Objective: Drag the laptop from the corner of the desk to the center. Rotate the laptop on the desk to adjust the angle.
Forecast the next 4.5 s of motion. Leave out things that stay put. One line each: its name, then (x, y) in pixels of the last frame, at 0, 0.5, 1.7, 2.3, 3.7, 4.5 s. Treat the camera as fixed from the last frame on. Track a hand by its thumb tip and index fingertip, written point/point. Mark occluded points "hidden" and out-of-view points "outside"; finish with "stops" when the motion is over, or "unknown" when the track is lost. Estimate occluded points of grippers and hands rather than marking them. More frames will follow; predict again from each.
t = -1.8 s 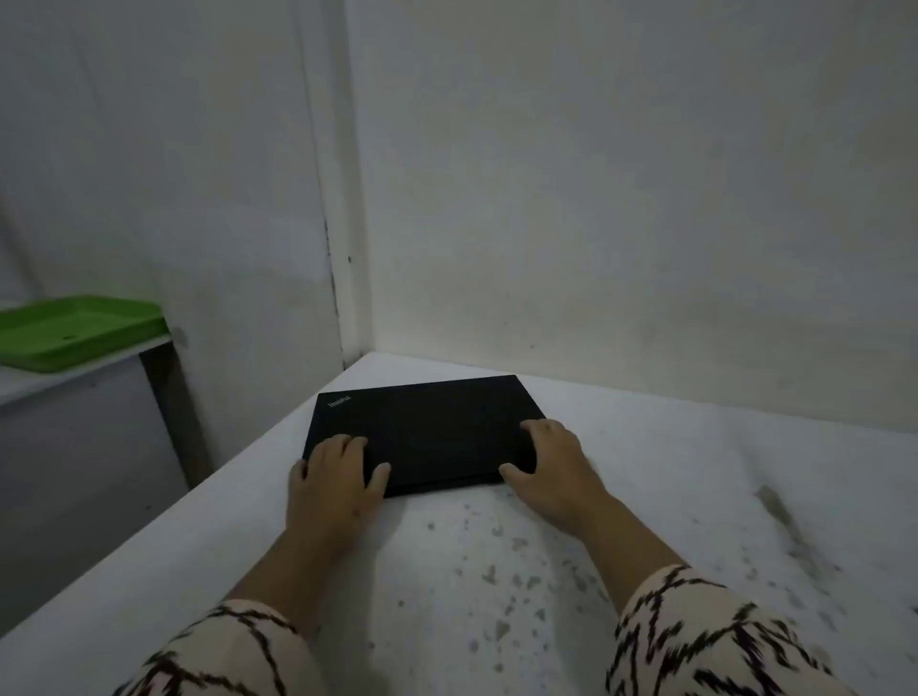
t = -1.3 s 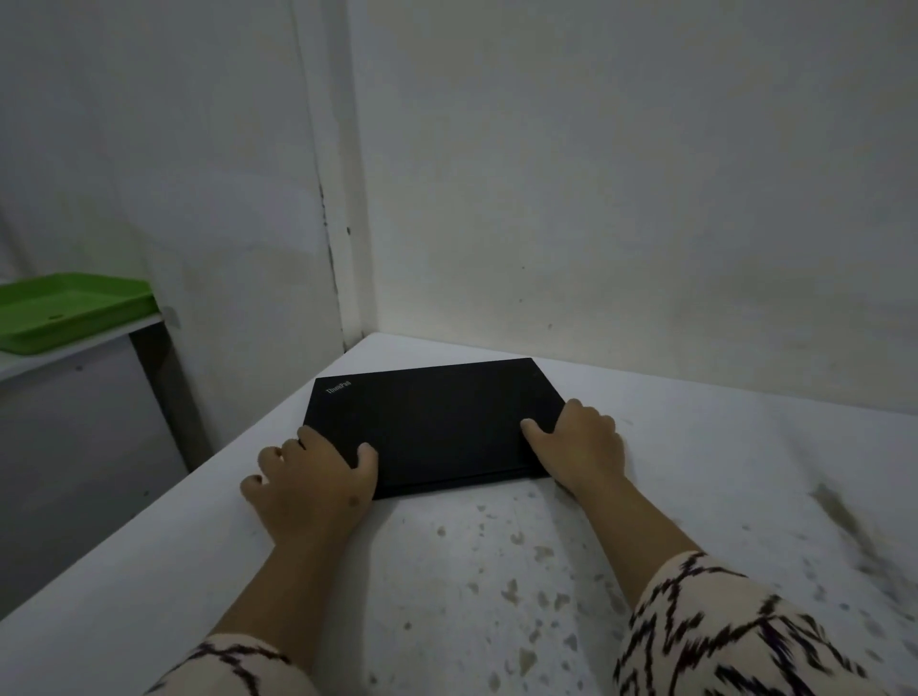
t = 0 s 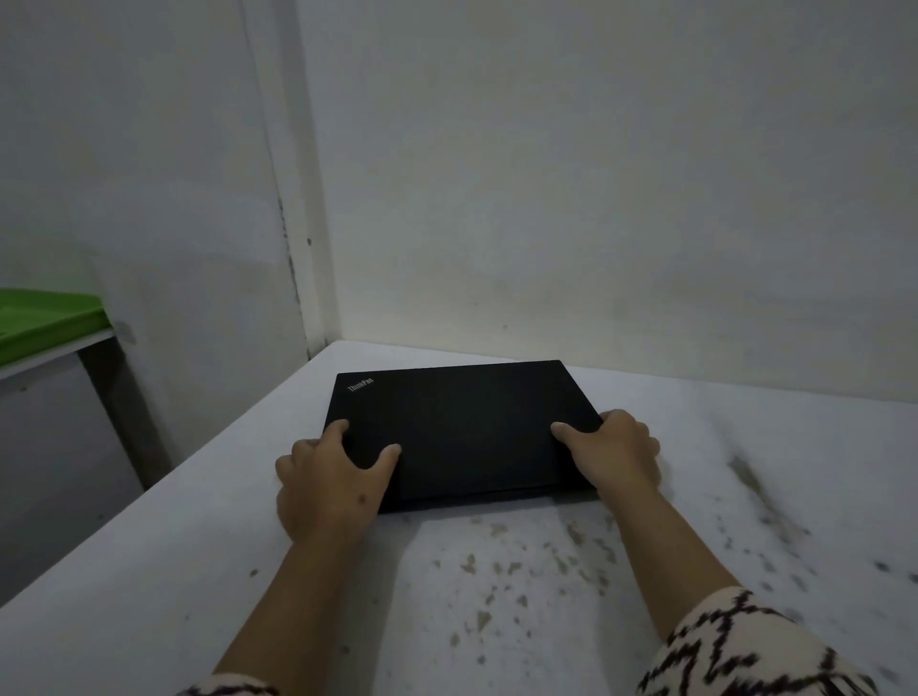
black ThinkPad laptop: (460, 429) (592, 467) (718, 548) (721, 556) (702, 535) (690, 554)
left hand: (393, 438)/(337, 415) (520, 473)/(454, 434) (638, 556)/(562, 508) (661, 635)/(569, 506) (625, 470)/(573, 442) (583, 492)/(546, 478)
right hand: (556, 418)/(587, 431) (716, 466)/(754, 485) (860, 555)/(904, 576) (863, 689)/(905, 556) (854, 658)/(889, 563) (908, 608)/outside

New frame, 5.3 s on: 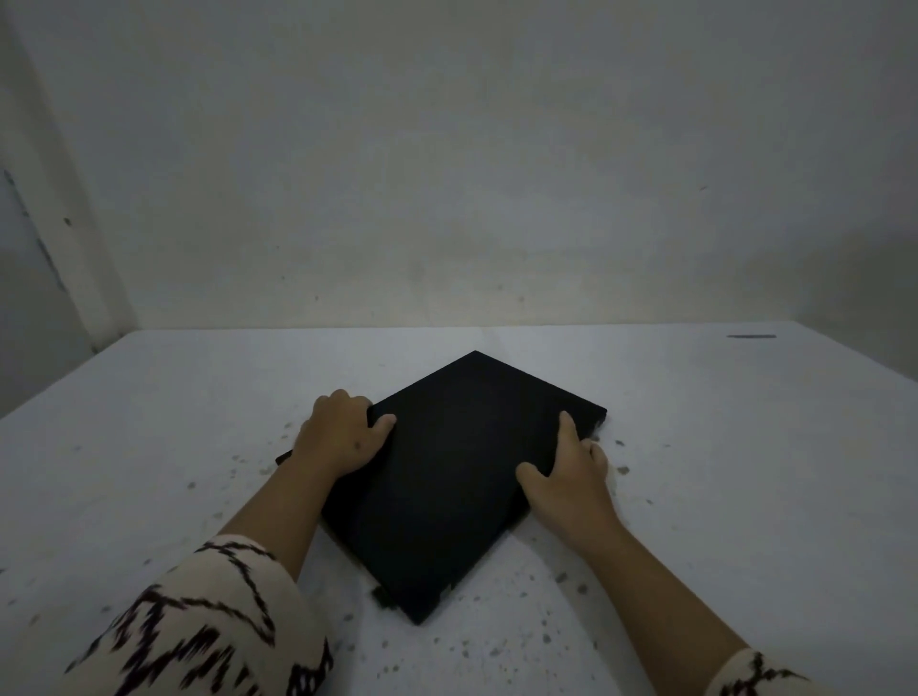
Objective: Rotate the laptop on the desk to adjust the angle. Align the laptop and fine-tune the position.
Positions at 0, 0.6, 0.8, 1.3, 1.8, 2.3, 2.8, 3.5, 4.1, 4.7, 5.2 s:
black ThinkPad laptop: (450, 459) (450, 473) (451, 475) (455, 474) (454, 469) (453, 474) (455, 473) (487, 462) (492, 446) (501, 443) (506, 442)
left hand: (391, 409)/(366, 417) (381, 443)/(349, 450) (397, 480)/(361, 437) (397, 533)/(358, 442) (424, 533)/(360, 455) (403, 625)/(355, 464) (413, 584)/(364, 470) (507, 568)/(417, 486) (523, 538)/(472, 475) (468, 565)/(450, 446) (493, 562)/(453, 444)
right hand: (522, 462)/(564, 403) (515, 449)/(553, 401) (463, 507)/(541, 431) (446, 526)/(524, 451) (457, 515)/(508, 447) (445, 571)/(530, 469) (452, 587)/(525, 468) (546, 593)/(570, 453) (577, 526)/(593, 453) (437, 593)/(489, 466) (480, 578)/(500, 468)

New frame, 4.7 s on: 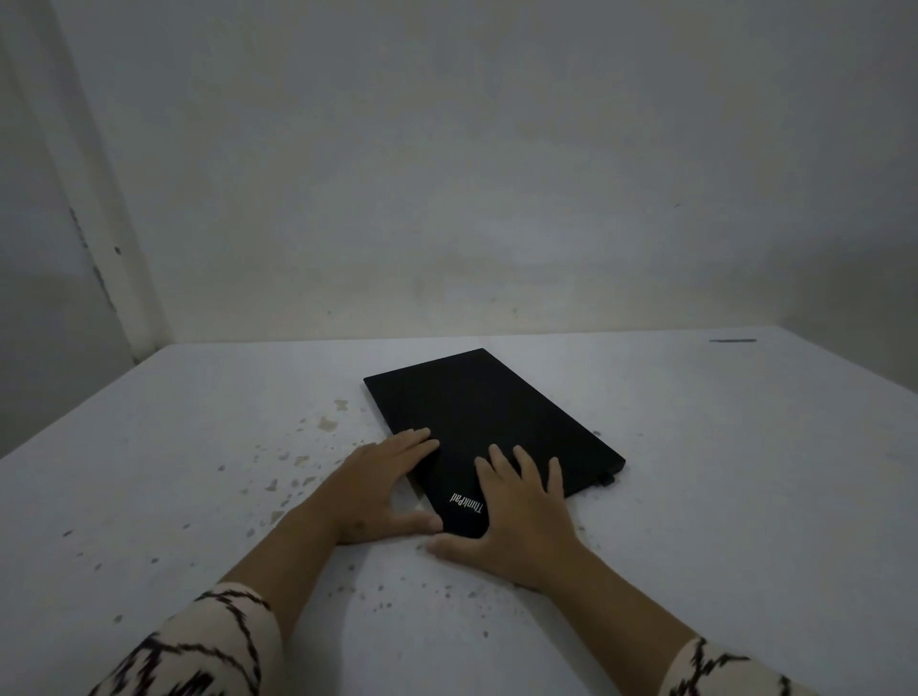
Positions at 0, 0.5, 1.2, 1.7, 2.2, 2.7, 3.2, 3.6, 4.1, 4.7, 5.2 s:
black ThinkPad laptop: (482, 426) (487, 426) (499, 418) (498, 417) (499, 415) (508, 422) (501, 424) (485, 431) (471, 432) (468, 430) (468, 439)
left hand: (450, 522)/(441, 433) (470, 520)/(444, 432) (494, 487)/(465, 419) (473, 469)/(456, 408) (479, 467)/(461, 413) (434, 406)/(412, 388) (431, 401)/(400, 395) (403, 420)/(372, 408) (399, 446)/(356, 413) (405, 485)/(362, 425) (406, 501)/(363, 443)
right hand: (423, 544)/(475, 450) (461, 536)/(484, 451) (488, 491)/(508, 437) (482, 488)/(505, 434) (507, 488)/(513, 437) (546, 447)/(599, 426) (543, 445)/(591, 425) (539, 445)/(584, 412) (528, 451)/(570, 406) (533, 504)/(561, 415) (547, 507)/(564, 417)

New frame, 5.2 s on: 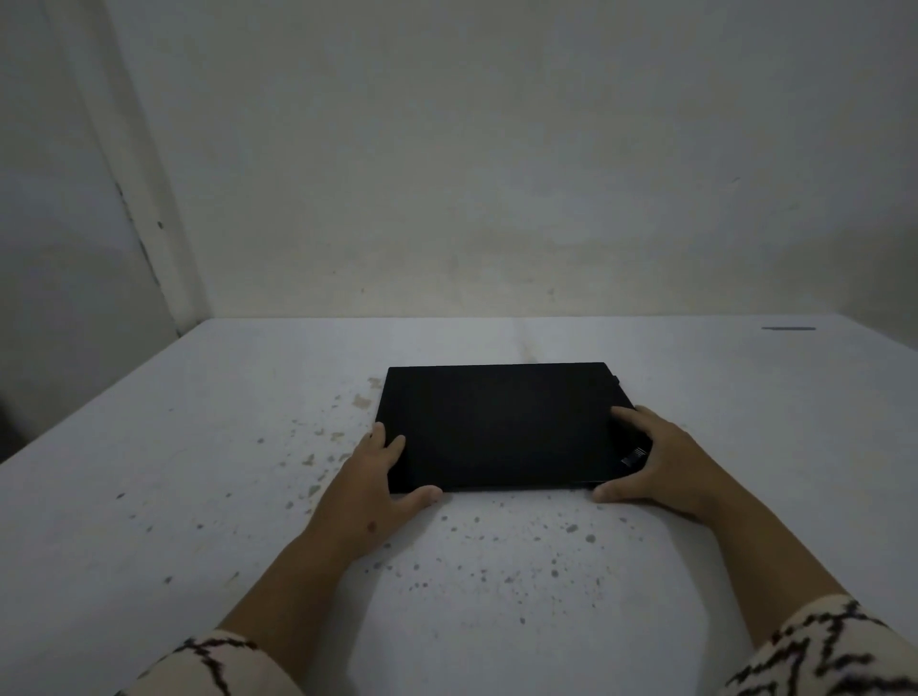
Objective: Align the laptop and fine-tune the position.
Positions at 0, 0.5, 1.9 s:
right hand: (587, 496)/(606, 404) (585, 496)/(609, 410) (549, 490)/(592, 410)

